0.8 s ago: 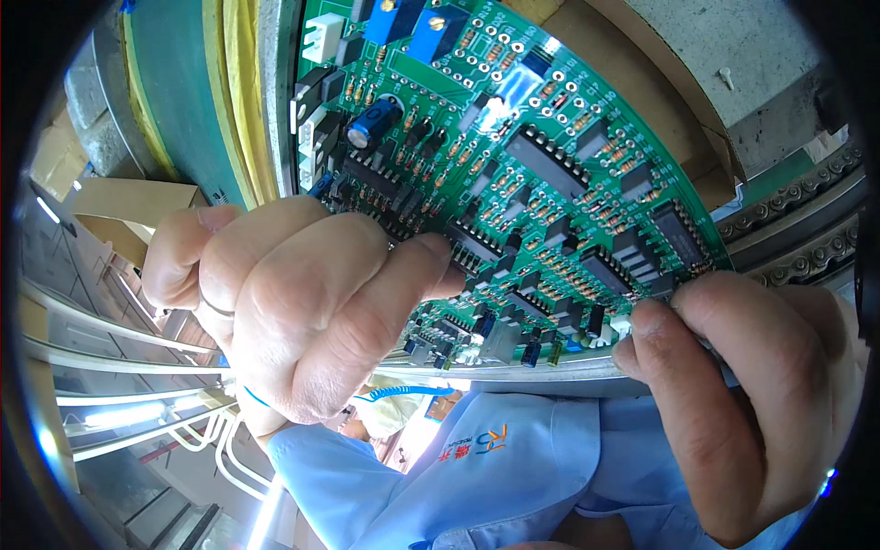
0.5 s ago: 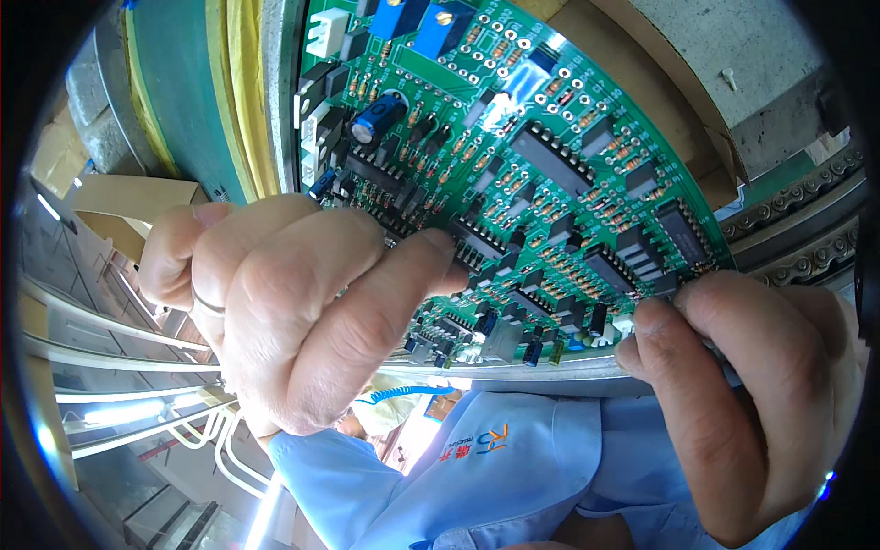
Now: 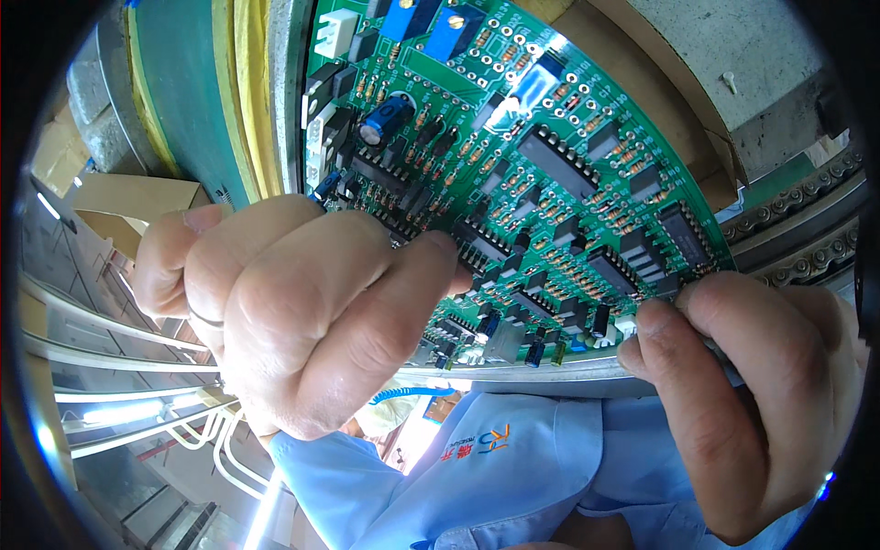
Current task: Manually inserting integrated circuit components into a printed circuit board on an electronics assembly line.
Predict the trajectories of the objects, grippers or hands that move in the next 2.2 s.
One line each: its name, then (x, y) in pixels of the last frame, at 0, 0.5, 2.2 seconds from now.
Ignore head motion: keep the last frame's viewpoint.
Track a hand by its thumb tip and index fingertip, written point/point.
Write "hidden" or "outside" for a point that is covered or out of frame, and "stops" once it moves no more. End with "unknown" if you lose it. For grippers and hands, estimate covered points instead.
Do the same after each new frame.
left hand: (420, 274)/(429, 243) (438, 290)/(487, 277) (449, 309)/(474, 259)

